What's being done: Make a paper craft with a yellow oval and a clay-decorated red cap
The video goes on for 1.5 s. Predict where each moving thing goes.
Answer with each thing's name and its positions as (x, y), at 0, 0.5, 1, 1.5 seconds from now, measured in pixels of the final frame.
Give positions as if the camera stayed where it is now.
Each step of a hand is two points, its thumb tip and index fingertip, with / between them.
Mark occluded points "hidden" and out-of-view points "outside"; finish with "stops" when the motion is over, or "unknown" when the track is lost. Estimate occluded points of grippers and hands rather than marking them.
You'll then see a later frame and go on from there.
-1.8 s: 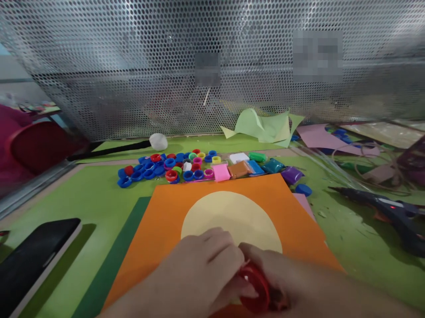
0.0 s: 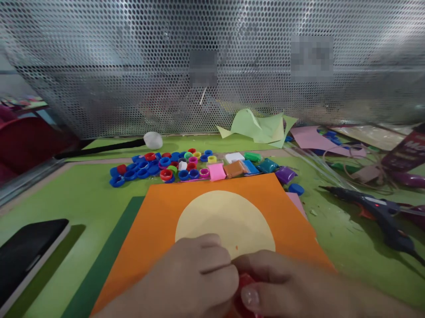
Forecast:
red bottle cap: (247, 294) (242, 300) (282, 271) (273, 294)
left hand: (238, 275)/(219, 301) (219, 285)/outside (229, 262)/(218, 281) (261, 313)/outside
right hand: (235, 302)/(247, 315) (235, 303)/outside (263, 230)/(277, 294) (250, 250)/outside

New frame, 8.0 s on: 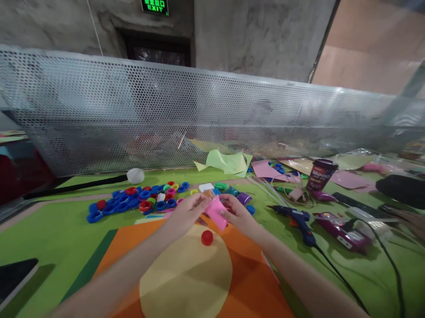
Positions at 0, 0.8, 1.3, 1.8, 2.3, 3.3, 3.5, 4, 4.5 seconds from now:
pink clay packet: (216, 212) (194, 241) (196, 240) (200, 234) (202, 257) (203, 254) (201, 255) (191, 244) (184, 239)
left hand: (214, 202)/(213, 208) (195, 251)/(187, 268) (198, 249)/(187, 271) (192, 246)/(188, 262) (189, 253)/(184, 267) (193, 255)/(198, 254) (194, 256)/(201, 250) (184, 242)/(191, 239) (178, 235)/(183, 241)
right hand: (217, 210)/(215, 201) (196, 253)/(206, 249) (203, 262)/(203, 268) (214, 248)/(216, 259) (195, 273)/(193, 235) (202, 258)/(197, 244) (196, 260)/(197, 245) (193, 241)/(189, 240) (191, 241)/(184, 233)

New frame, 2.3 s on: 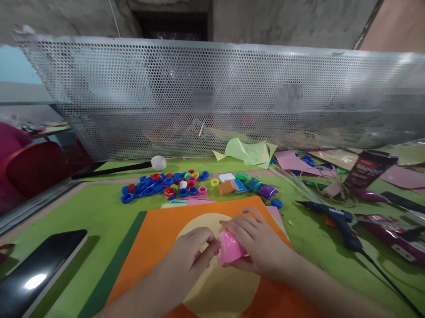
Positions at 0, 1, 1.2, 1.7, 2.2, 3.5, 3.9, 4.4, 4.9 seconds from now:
pink clay packet: (230, 248) (231, 246) (229, 247) (219, 234) (210, 227) (217, 235) (215, 243) (219, 243) (231, 216)
left hand: (218, 243)/(213, 256) (222, 246)/(226, 245) (224, 248)/(230, 242) (214, 232)/(219, 230) (205, 224)/(210, 230) (217, 254)/(199, 236) (219, 256)/(200, 243) (212, 243)/(204, 258) unknown
right hand: (224, 263)/(219, 225) (229, 249)/(224, 235) (225, 251)/(224, 235) (220, 232)/(216, 229) (216, 230)/(209, 221) (212, 240)/(218, 242) (210, 244)/(226, 249) (220, 248)/(229, 252) (223, 213)/(229, 226)

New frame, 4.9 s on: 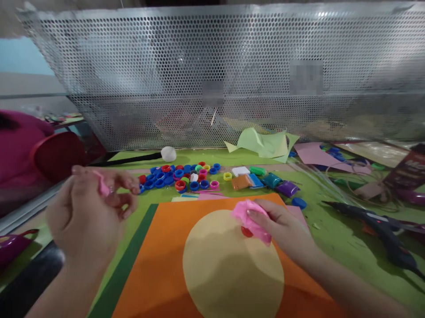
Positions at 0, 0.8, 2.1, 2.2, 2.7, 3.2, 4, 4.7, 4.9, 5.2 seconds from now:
pink clay packet: (252, 220) (243, 240) (247, 230) (247, 234) (243, 248) (244, 242) (246, 244) (245, 247) stops
small pink clay piece: hidden (199, 212) (185, 219) hidden hidden hidden hidden hidden hidden hidden
small pink clay piece: hidden hidden hidden hidden hidden (215, 224) (191, 205) (172, 188) (178, 194) (184, 202)
right hand: (243, 216)/(250, 231) (237, 232)/(246, 244) (240, 222)/(250, 234) (240, 224)/(252, 237) (240, 231)/(243, 253) (239, 226)/(234, 241) (239, 229)/(251, 249) (238, 231)/(250, 251) (239, 231)/(244, 252) (239, 232)/(252, 252)

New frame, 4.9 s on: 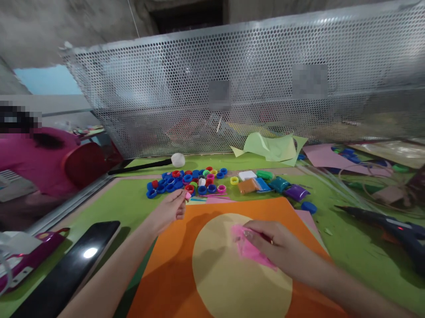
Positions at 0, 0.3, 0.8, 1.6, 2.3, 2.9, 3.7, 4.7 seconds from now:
pink clay packet: (250, 246) (251, 248) (253, 249) (250, 250) (252, 237) (253, 246) (253, 253) (246, 251)
small pink clay piece: (187, 196) (192, 203) (194, 210) (197, 224) stops
left hand: (189, 191)/(192, 197) (193, 194)/(195, 201) (199, 211)/(196, 213) (196, 214)/(199, 200) (241, 268)/(238, 215) (237, 267)/(219, 211) unknown
right hand: (245, 231)/(250, 252) (244, 232)/(258, 252) (244, 232)/(255, 252) (243, 233)/(255, 256) (247, 220)/(252, 241) (246, 225)/(243, 246) (248, 225)/(232, 231) (242, 231)/(231, 231)

